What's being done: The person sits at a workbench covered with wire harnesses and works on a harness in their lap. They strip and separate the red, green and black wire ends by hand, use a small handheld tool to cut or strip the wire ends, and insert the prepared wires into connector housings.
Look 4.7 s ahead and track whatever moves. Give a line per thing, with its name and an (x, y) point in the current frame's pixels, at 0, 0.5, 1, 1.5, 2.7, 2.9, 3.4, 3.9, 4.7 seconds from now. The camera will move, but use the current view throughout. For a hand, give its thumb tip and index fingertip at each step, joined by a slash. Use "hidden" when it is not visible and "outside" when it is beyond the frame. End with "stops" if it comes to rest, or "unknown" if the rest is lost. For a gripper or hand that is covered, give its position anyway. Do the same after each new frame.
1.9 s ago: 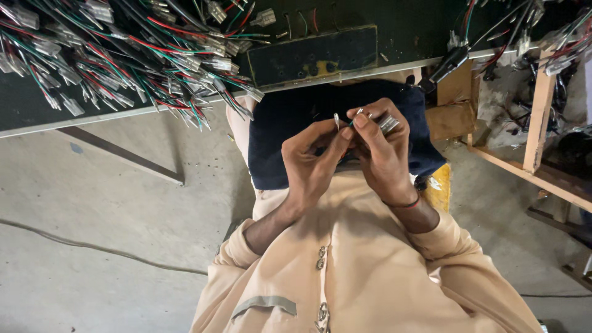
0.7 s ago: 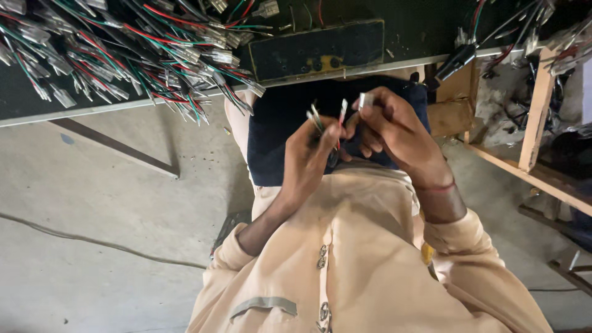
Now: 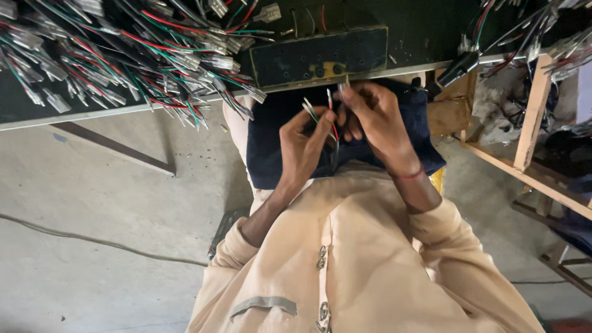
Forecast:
black wire harness with red and green leads: (335, 141) (329, 135) (325, 136) (327, 137) (331, 139) (329, 140) (322, 136) (316, 133) (313, 133)
left hand: (330, 115)/(333, 115) (330, 98)/(332, 101) (310, 105)/(300, 98) (321, 101)/(328, 114) (324, 107)/(326, 119) (322, 103)/(324, 116) (308, 94)/(314, 110) (308, 92)/(314, 107) (302, 95)/(315, 100)
right hand: (346, 92)/(338, 101) (356, 81)/(346, 93) (333, 89)/(331, 94) (333, 90)/(330, 92) (333, 90)/(329, 91) (333, 90)/(328, 90) (332, 89)/(327, 88) (343, 97)/(332, 106) (347, 80)/(337, 103)

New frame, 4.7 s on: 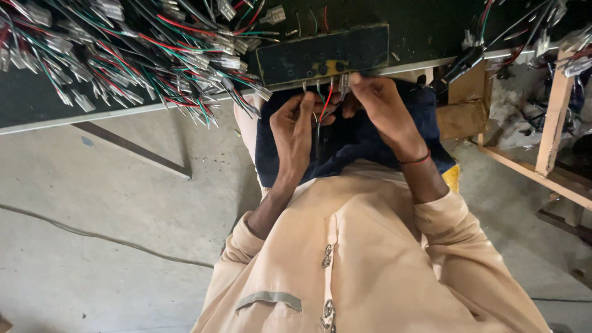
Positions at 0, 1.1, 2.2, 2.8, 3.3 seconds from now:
left hand: (308, 95)/(322, 100) (406, 155)/(412, 122) (404, 150)/(395, 144) (401, 148)/(392, 139) (402, 138)/(383, 141)
right hand: (352, 79)/(343, 103) (425, 154)/(425, 133) (419, 152)/(430, 146) (409, 139)/(417, 134) (578, 110)/(590, 58)

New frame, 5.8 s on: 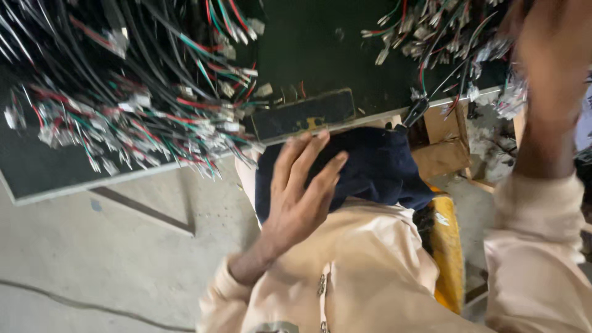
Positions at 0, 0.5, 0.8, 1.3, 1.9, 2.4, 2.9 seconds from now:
black wire harness with red and green leads: hidden (360, 177) (326, 162) (321, 162) (325, 175) (331, 178) (317, 163)
left hand: (338, 171)/(348, 155) (356, 190)/(360, 164) (326, 170)/(340, 170) (313, 165)/(334, 171) (317, 171)/(329, 180) (331, 180)/(332, 178) (321, 172)/(320, 154)
right hand: (480, 25)/(496, 1) (392, 187)/(379, 179) (351, 164)/(343, 154) (341, 159)/(338, 140) (332, 168)/(327, 161) (331, 166)/(344, 165) (339, 155)/(332, 144)

